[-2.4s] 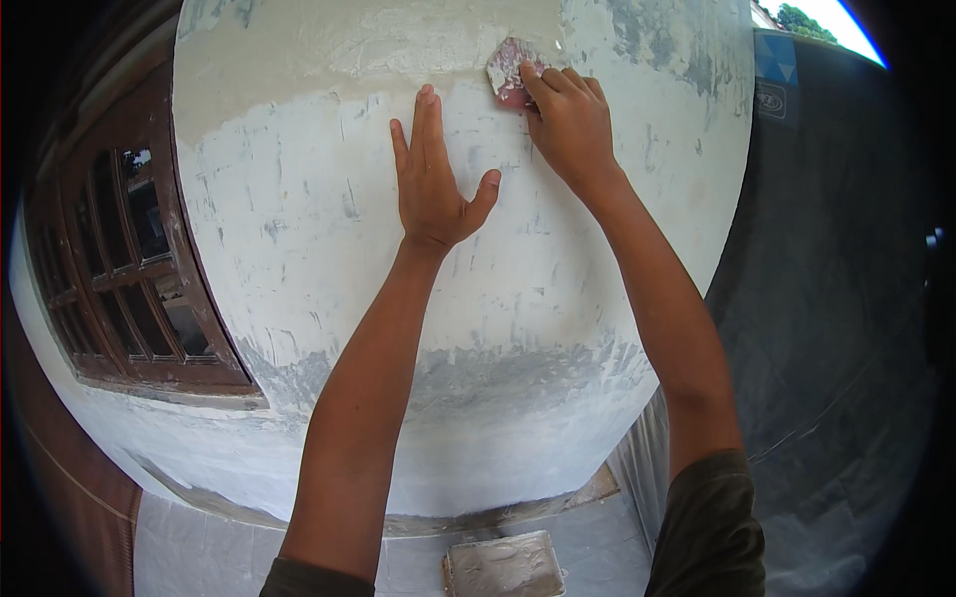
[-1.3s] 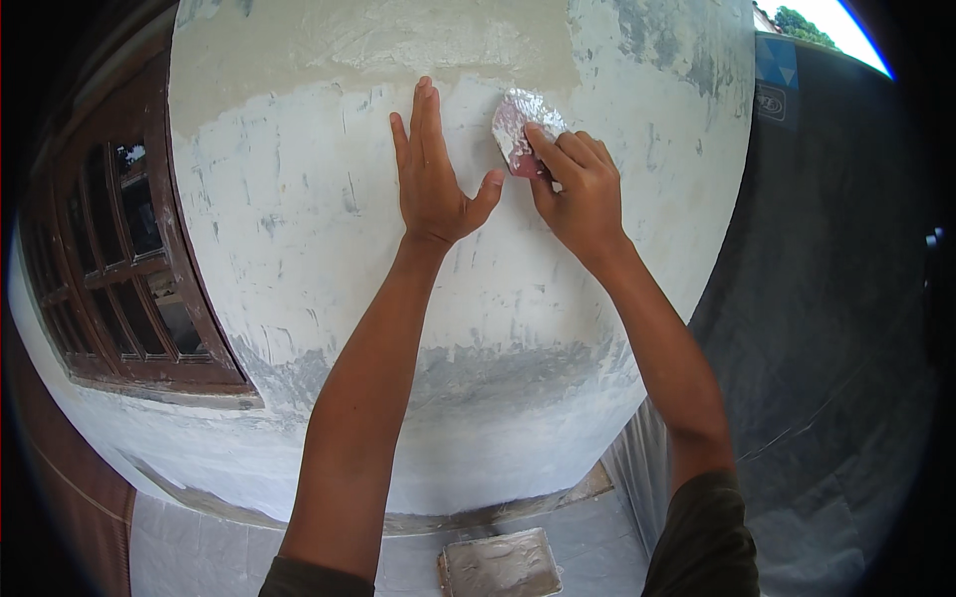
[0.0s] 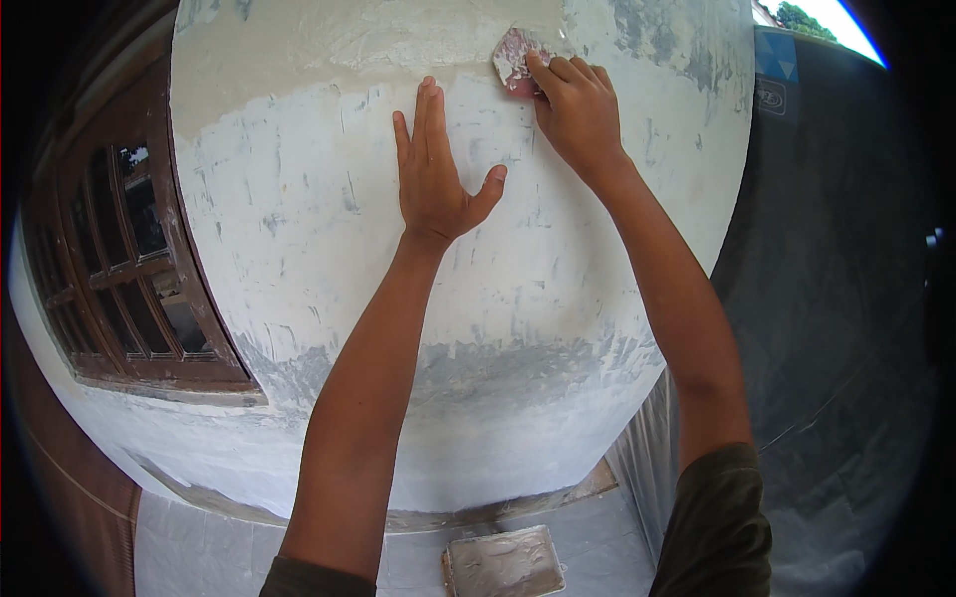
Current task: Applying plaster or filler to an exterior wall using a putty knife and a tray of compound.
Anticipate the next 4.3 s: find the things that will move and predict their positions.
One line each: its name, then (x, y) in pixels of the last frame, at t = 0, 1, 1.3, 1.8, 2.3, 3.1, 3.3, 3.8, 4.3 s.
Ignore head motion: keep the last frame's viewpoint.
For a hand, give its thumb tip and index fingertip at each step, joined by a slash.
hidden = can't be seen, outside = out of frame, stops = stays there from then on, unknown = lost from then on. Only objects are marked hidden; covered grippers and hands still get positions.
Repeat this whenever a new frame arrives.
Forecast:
pink plaster-covered putty knife: (523, 63) (521, 142) (530, 30) (544, 115) (536, 100) (543, 116) (540, 114) (500, 117) (496, 18)
right hand: (547, 94)/(530, 64) (537, 167)/(524, 133) (545, 63)/(532, 29) (555, 148)/(544, 112) (553, 133)/(540, 97) (552, 150)/(542, 112) (546, 151)/(538, 114) (515, 150)/(502, 109) (510, 49)/(497, 20)

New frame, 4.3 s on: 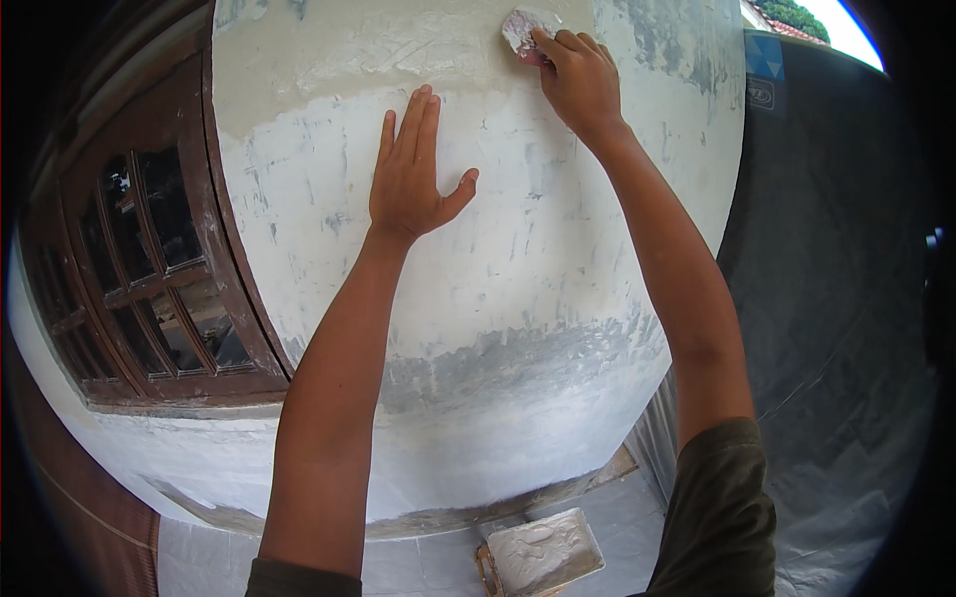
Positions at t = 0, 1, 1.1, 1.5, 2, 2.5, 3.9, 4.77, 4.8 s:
pink plaster-covered putty knife: (530, 36) (544, 149) (535, 152) (531, 94) (547, 86) (540, 160) (558, 73) (569, 112) (566, 124)
right hand: (541, 64)/(532, 38) (553, 177)/(543, 142) (547, 181)/(537, 146) (545, 126)/(533, 91) (556, 121)/(545, 88) (555, 187)/(544, 152) (571, 98)/(562, 68) (580, 132)/(570, 101) (579, 148)/(568, 117)

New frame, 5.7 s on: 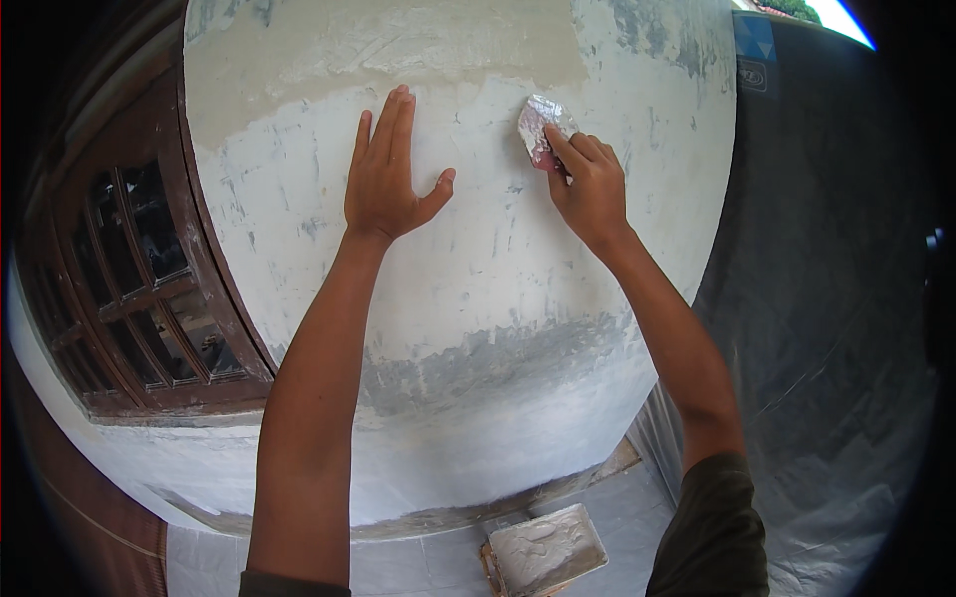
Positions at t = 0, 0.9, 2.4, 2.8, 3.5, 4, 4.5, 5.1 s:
pink plaster-covered putty knife: (545, 131) (566, 67) (608, 499) (575, 562) (555, 590) (555, 594) outside (576, 591)
left hand: (444, 166)/(414, 94) (443, 165)/(414, 92) (547, 494)/(545, 473) (532, 559)/(527, 542) (530, 591)/(520, 569) unknown
right hand: (560, 156)/(551, 119) (571, 105)/(563, 72) (608, 507)/(604, 507) (582, 571)/(578, 566) outside/(556, 595) outside outside (578, 594)/outside

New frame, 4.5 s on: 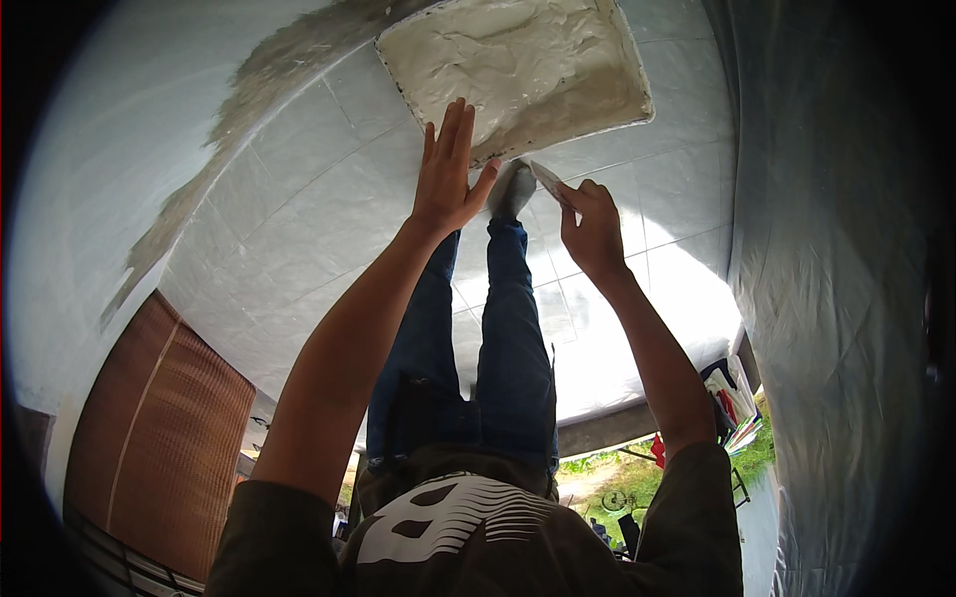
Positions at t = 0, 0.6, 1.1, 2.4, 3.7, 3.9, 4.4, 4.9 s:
pink plaster-covered putty knife: (551, 184) (585, 159) (604, 148) (543, 115) (585, 88) (558, 79) (492, 40) (472, 38)
right hand: (564, 201)/(560, 189) (587, 168)/(581, 171) (627, 164)/(623, 154) (564, 113)/(553, 104) (586, 95)/(590, 92) (558, 86)/(563, 80) (489, 44)/(495, 40) (468, 40)/(472, 39)

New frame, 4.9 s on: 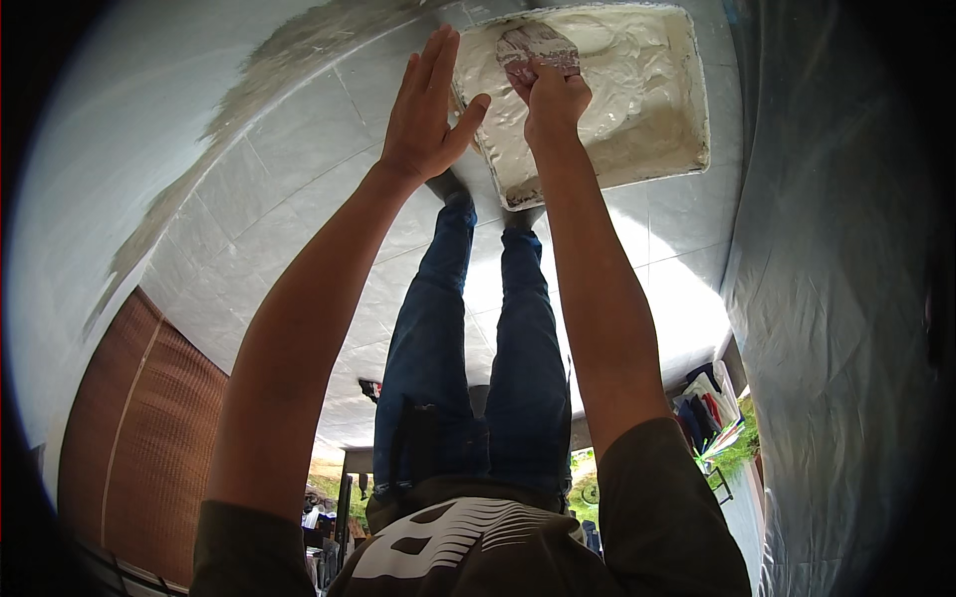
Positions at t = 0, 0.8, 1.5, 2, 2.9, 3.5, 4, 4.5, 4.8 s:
pink plaster-covered putty knife: (536, 55) (557, 53) (648, 70) (641, 92) (811, 166) (906, 273) (905, 235) hidden hidden
left hand: (485, 99)/(454, 32) (481, 107)/(449, 41) (508, 110)/(474, 37) unknown
right hand: (533, 57)/(535, 56) (556, 60)/(563, 50) (646, 82)/(642, 74) (641, 106)/(641, 95) (805, 204)/(805, 169) (902, 298)/(906, 259) (902, 267)/(902, 230) unknown

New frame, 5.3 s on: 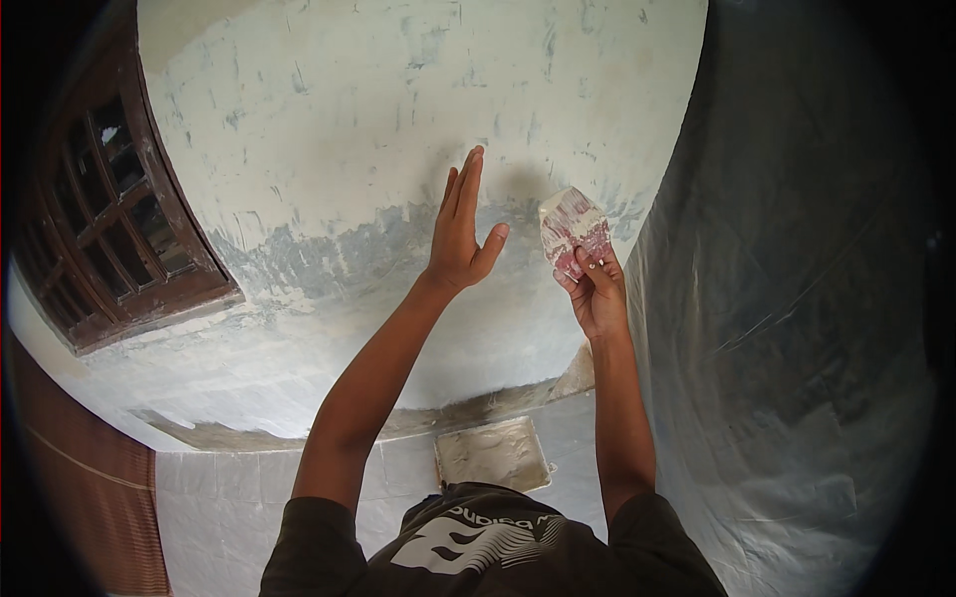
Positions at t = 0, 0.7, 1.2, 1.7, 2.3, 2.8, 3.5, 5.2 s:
pink plaster-covered putty knife: (575, 234) (565, 78) outside outside outside outside outside outside
left hand: (504, 215)/(474, 146) (469, 60)/outside (463, 33)/outside unknown
right hand: (580, 249)/(579, 230) (567, 93)/(569, 79) outside outside outside outside outside outside

